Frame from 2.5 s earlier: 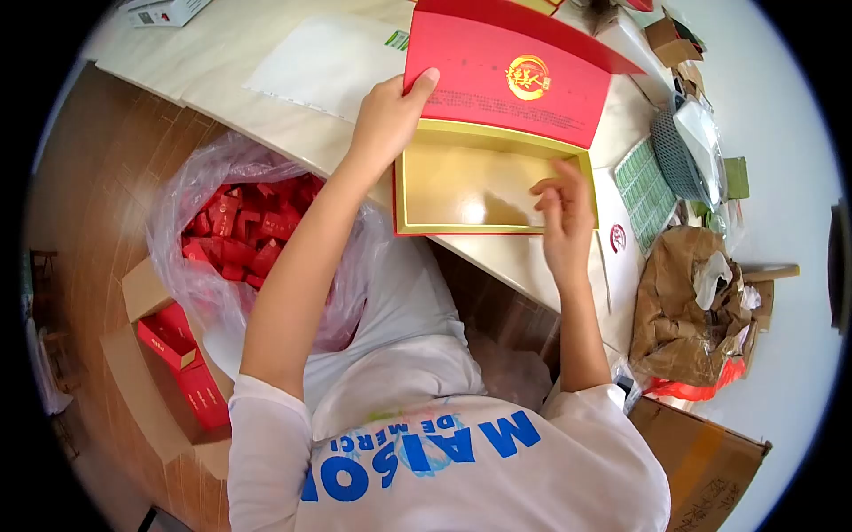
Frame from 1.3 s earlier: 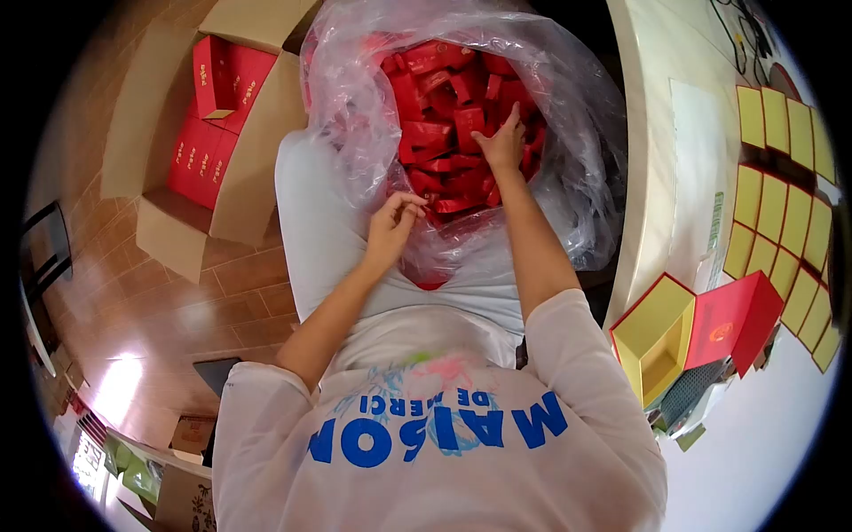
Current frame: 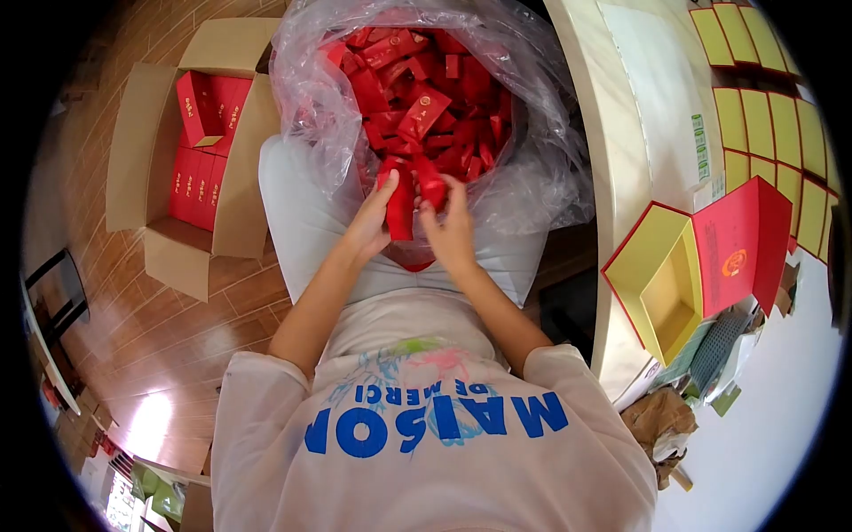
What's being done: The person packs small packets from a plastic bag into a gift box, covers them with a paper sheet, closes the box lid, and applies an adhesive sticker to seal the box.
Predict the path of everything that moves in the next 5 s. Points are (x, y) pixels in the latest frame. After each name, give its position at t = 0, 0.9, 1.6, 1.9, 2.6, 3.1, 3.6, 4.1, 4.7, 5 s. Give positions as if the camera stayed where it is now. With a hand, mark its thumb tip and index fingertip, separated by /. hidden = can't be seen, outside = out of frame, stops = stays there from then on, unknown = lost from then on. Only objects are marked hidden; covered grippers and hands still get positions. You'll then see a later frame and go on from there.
bunch of red packets: (402, 197) (392, 187) (400, 190) (400, 214) (400, 192) (393, 183) (444, 200) (690, 252) (688, 289) (682, 289)
left hand: (394, 172)/(410, 172) (392, 162)/(396, 163) (389, 176)/(402, 172) (385, 186)/(412, 191) (424, 199)/(393, 154) (403, 168)/(390, 156) (456, 190)/(443, 154) (704, 290)/(721, 181) (712, 278)/(703, 230) (716, 271)/(699, 237)
right hand: (418, 204)/(441, 177) (422, 104)/(451, 103) (416, 200)/(439, 182) (394, 203)/(405, 152) (412, 162)/(414, 154) (451, 116)/(453, 110) (480, 158)/(472, 160) (702, 313)/(715, 302) (717, 294)/(726, 261) (710, 289)/(709, 262)

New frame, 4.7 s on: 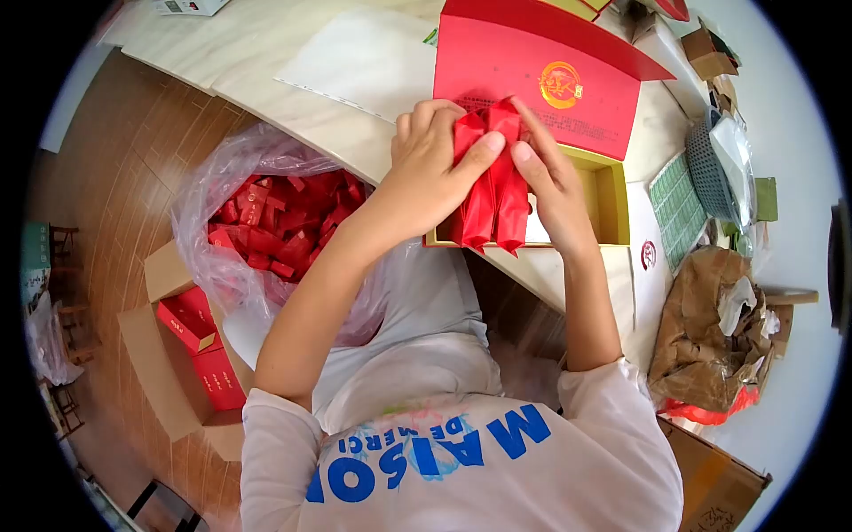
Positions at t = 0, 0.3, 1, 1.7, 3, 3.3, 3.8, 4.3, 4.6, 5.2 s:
bunch of red packets: (489, 176) (484, 182) (456, 185) stops
left hand: (491, 140)/(460, 114) (479, 132)/(460, 125) (435, 143)/(420, 111) (341, 251)/(349, 233) (306, 293)/(276, 285) (307, 293)/(272, 281) (308, 296)/(273, 277) (312, 296)/(281, 276) (291, 288)/(281, 284) (282, 291)/(284, 286)
right hand: (515, 144)/(513, 104) (503, 149)/(500, 127) (495, 152)/(514, 141) (400, 168)/(426, 123) (285, 289)/(296, 279) (285, 301)/(300, 297) (284, 295)/(280, 276) (283, 292)/(277, 281) (307, 252)/(305, 244) (330, 243)/(330, 241)

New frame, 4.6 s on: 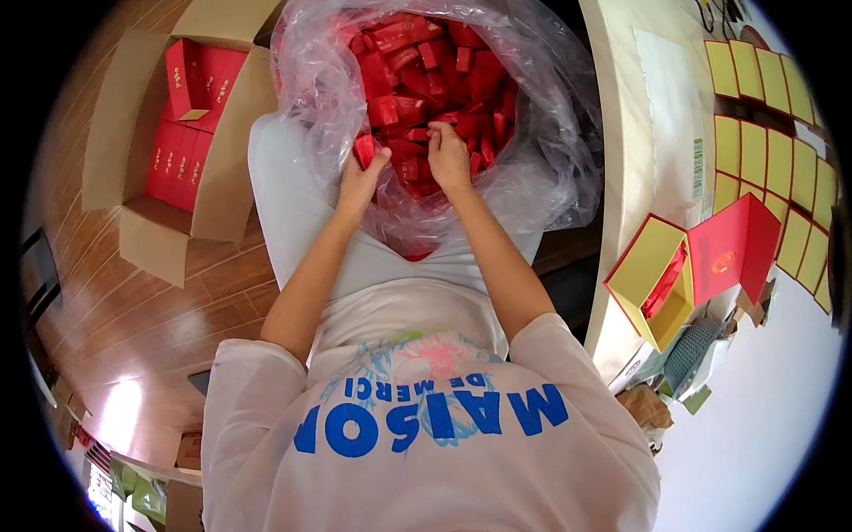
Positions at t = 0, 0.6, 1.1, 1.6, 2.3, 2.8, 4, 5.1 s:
bunch of red packets: (365, 152) (365, 149) (383, 172) (377, 167) (382, 165) (379, 162) (709, 348) (664, 308)
left hand: (389, 155)/(369, 135) (374, 147)/(372, 141) (399, 160)/(383, 149) (391, 149)/(385, 146) (401, 156)/(392, 149) (391, 148)/(390, 145) (712, 378)/(749, 306) (694, 292)/(701, 276)
right hand: (429, 134)/(431, 124) (453, 146)/(452, 143) (408, 146)/(423, 124) (427, 138)/(430, 127) (411, 137)/(414, 106) (433, 117)/(433, 113) (735, 364)/(743, 325) (697, 296)/(698, 285)

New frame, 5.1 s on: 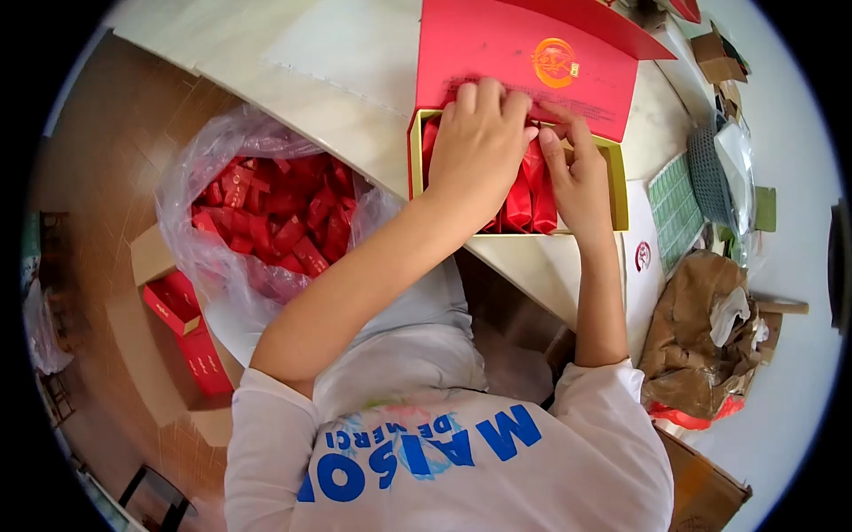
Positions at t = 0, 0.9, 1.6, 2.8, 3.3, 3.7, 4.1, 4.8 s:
bunch of red packets: (519, 186) (506, 173) stops
bunch of red packets: hidden hidden hidden (247, 288) (257, 288) (261, 291) (259, 289) (265, 285)
left hand: (533, 131)/(519, 107) (327, 240)/(326, 218) (284, 313)/(283, 312) (261, 277)/(257, 273) (267, 275)/(267, 274) (263, 275)/(261, 273) (262, 273)/(264, 271) (272, 273)/(262, 271)
right hand: (542, 129)/(541, 117) (481, 188)/(470, 166) (282, 279)/(282, 259) (315, 269)/(324, 260) (279, 254)/(288, 254) (289, 249)/(293, 249) (302, 270)/(309, 255) (289, 280)/(294, 276)

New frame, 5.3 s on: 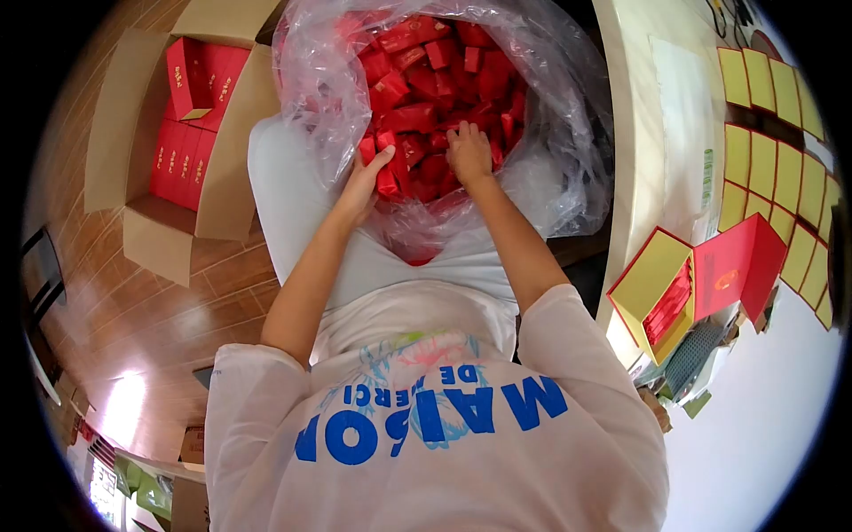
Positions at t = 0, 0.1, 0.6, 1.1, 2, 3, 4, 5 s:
bunch of red packets: (383, 165) (385, 164) (465, 186) (725, 405) (682, 350) (679, 354) hidden hidden
left hand: (392, 147)/(375, 137) (390, 146)/(380, 137) (466, 173)/(454, 138) (706, 394)/(750, 338) (695, 329)/(696, 304) (396, 124)/(389, 112) (374, 89)/(390, 95) (371, 88)/(381, 88)
right hand: (456, 146)/(453, 137) (452, 148)/(452, 135) (493, 235)/(498, 219) (729, 397)/(743, 353) (696, 332)/(692, 312) (516, 286)/(519, 269) (389, 136)/(388, 141) (405, 135)/(399, 112)

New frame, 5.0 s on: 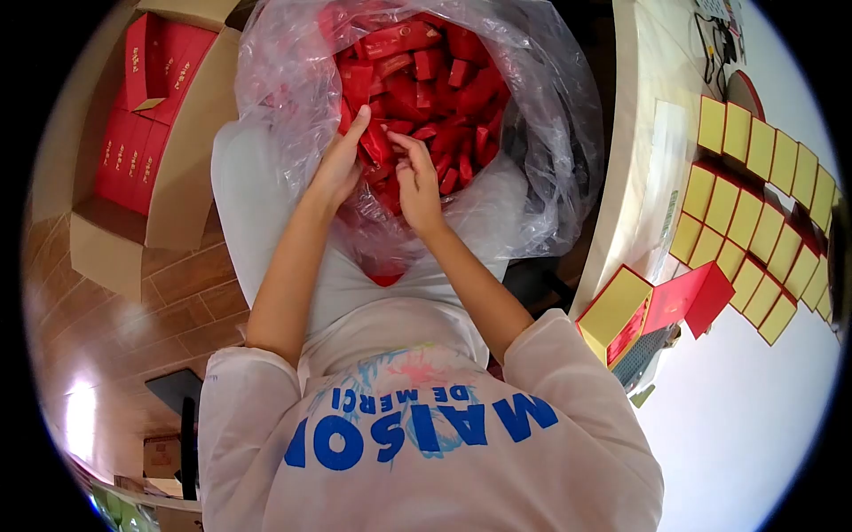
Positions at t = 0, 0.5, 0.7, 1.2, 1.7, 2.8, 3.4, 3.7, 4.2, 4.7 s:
bunch of red packets: (365, 137) (362, 148) (360, 151) (369, 150) (358, 157) (374, 133) (380, 138) (434, 188) (658, 414) (634, 359)
left hand: (365, 105)/(369, 101) (378, 125)/(376, 118) (377, 126)/(371, 116) (386, 134)/(361, 125) (351, 125)/(345, 120) (396, 127)/(360, 114) (402, 129)/(374, 112) (457, 194)/(421, 135) (657, 424)/(695, 385) (650, 361)/(658, 333)
right hand: (396, 161)/(391, 135) (383, 186)/(387, 177) (380, 197)/(381, 189) (376, 198)/(377, 191) (387, 189)/(393, 184) (406, 77)/(405, 95) (462, 88)/(463, 85) (458, 175)/(459, 143) (671, 420)/(687, 400) (654, 366)/(651, 350)

